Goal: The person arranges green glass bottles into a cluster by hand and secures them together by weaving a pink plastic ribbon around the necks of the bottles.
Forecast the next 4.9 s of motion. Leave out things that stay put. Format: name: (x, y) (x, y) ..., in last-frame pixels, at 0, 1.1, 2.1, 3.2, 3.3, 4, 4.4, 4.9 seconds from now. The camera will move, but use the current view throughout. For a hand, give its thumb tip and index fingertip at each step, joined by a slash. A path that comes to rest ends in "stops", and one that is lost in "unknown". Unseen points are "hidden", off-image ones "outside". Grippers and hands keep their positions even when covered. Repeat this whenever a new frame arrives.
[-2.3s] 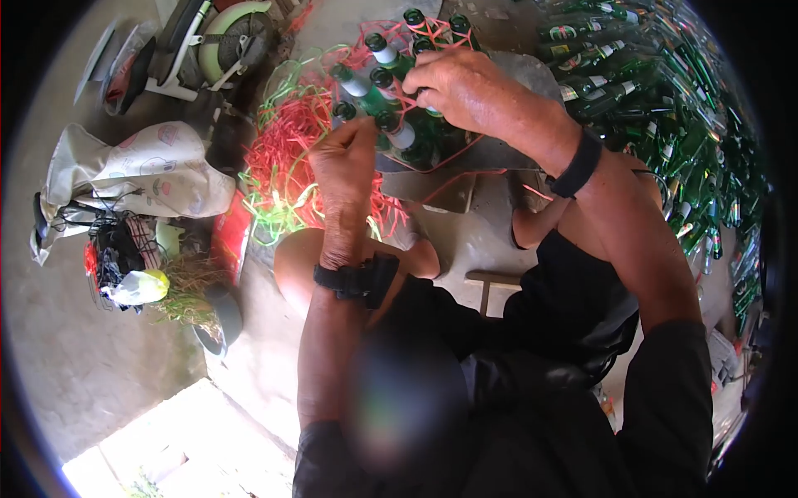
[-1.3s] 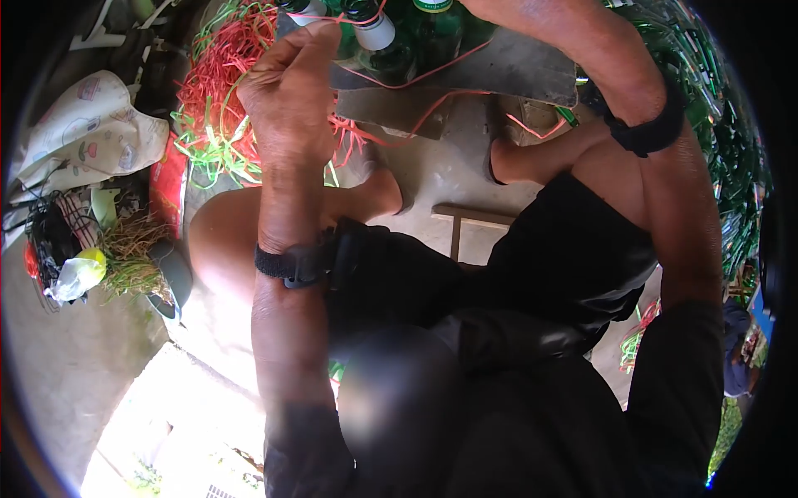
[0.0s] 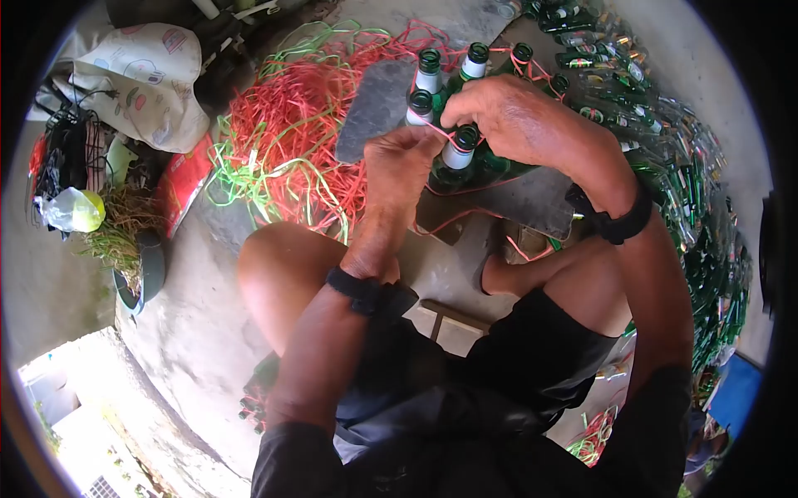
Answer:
pink plastic ribbon: (449, 134) (449, 131) (467, 121) (469, 114) (469, 114) (462, 116) (450, 126) (445, 122)
left hand: (440, 136)/(444, 137) (444, 125)/(443, 142) (442, 132)/(450, 141) (440, 132)/(448, 142) (439, 132)/(447, 142) (415, 133)/(422, 142) (423, 128)/(423, 140) (421, 123)/(420, 136)
right hand: (487, 117)/(453, 117) (480, 115)/(471, 118) (490, 87)/(503, 83) (481, 71)/(474, 72) (482, 70)/(473, 71) (493, 79)/(482, 81) (484, 106)/(487, 100) (456, 157)/(465, 126)

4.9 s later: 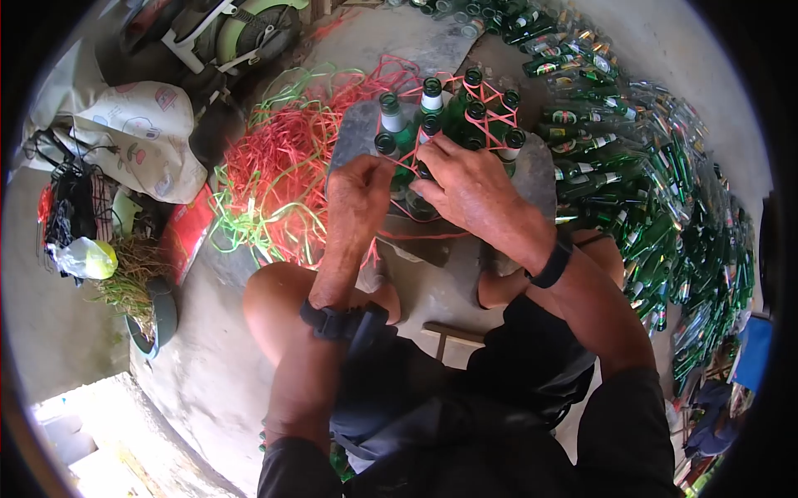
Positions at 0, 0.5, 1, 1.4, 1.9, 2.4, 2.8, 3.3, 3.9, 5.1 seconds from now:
cluster of green glass bottles: (446, 139) (445, 143) (445, 145) (454, 146) (469, 144) (479, 147) (485, 146) (484, 146) (482, 148) (472, 153)
pink plastic ribbon: (409, 157) (405, 159) (421, 165) (437, 170) (476, 168) (484, 170) (486, 167) (481, 166) (475, 169) (472, 169)
left hand: (388, 161)/(390, 172) (387, 163)/(388, 169) (396, 175)/(400, 178) (412, 187)/(416, 188) (458, 205)/(463, 203) (463, 200)/(463, 203) (464, 172)/(463, 176) (456, 158)/(452, 162) (438, 168)/(436, 167) (431, 181)/(433, 180)
right hand: (423, 187)/(426, 157) (428, 187)/(428, 162) (440, 189)/(436, 168) (463, 192)/(457, 174) (503, 190)/(496, 176) (510, 189)/(503, 176) (504, 188)/(503, 177) (502, 191)/(503, 180) (500, 191)/(500, 180) (493, 165)/(491, 147)

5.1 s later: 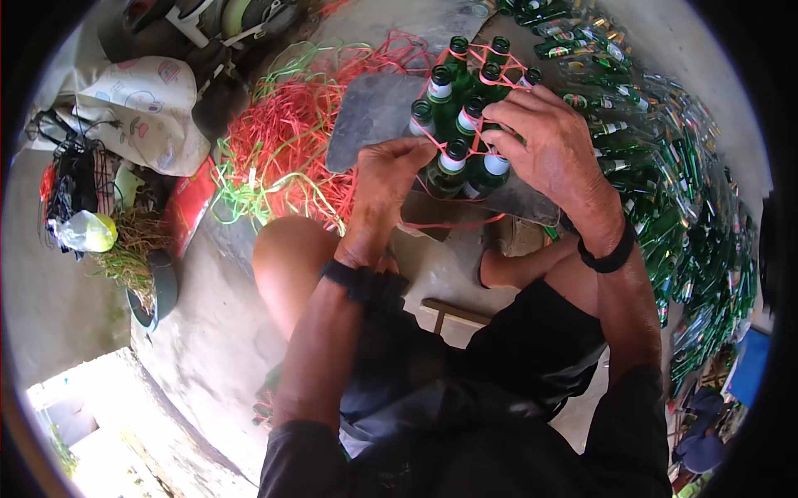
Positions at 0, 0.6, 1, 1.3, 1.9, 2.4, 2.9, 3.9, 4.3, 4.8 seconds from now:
pink plastic ribbon: (474, 137) (442, 143) (445, 143) (446, 144) (451, 136) (456, 135) (467, 127) (467, 129) (456, 134) (447, 138)
left hand: (432, 148)/(434, 148) (442, 139)/(442, 144) (444, 140)/(441, 149) (448, 137)/(441, 152) (445, 140)/(450, 149) (441, 140)/(451, 154) (439, 141)/(456, 150) (437, 143)/(445, 149) (432, 149)/(436, 157) (425, 144)/(429, 149)
right hand: (496, 133)/(494, 114) (471, 137)/(448, 137) (478, 140)/(457, 146) (468, 128)/(460, 134) (468, 124)/(472, 120) (482, 114)/(491, 111) (489, 90)/(492, 90) (485, 92)/(477, 95) (490, 109)/(493, 102) (450, 160)/(466, 139)

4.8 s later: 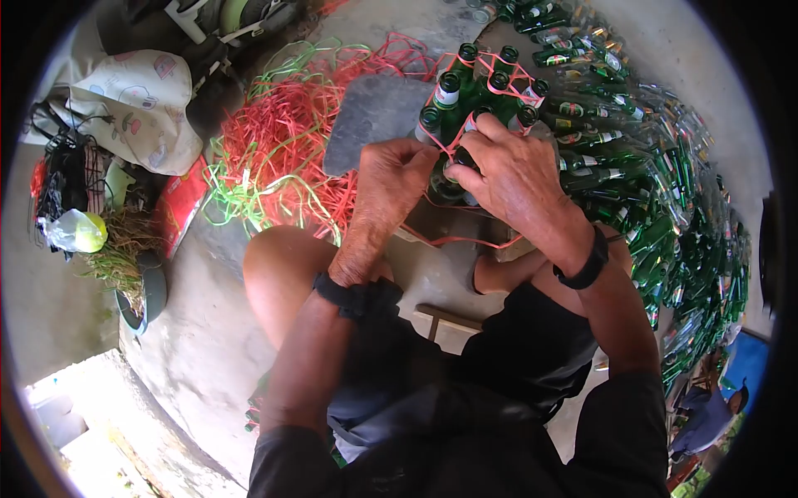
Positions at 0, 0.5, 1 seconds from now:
cluster of green glass bottles: (478, 124) (483, 126) (495, 123)
pink plastic ribbon: (454, 146) (460, 150) (496, 150)
left hand: (431, 151)/(434, 157) (434, 153)/(433, 157) (468, 163)/(467, 165)
right hand: (458, 169)/(474, 149) (471, 173)/(482, 154) (513, 179)/(520, 164)

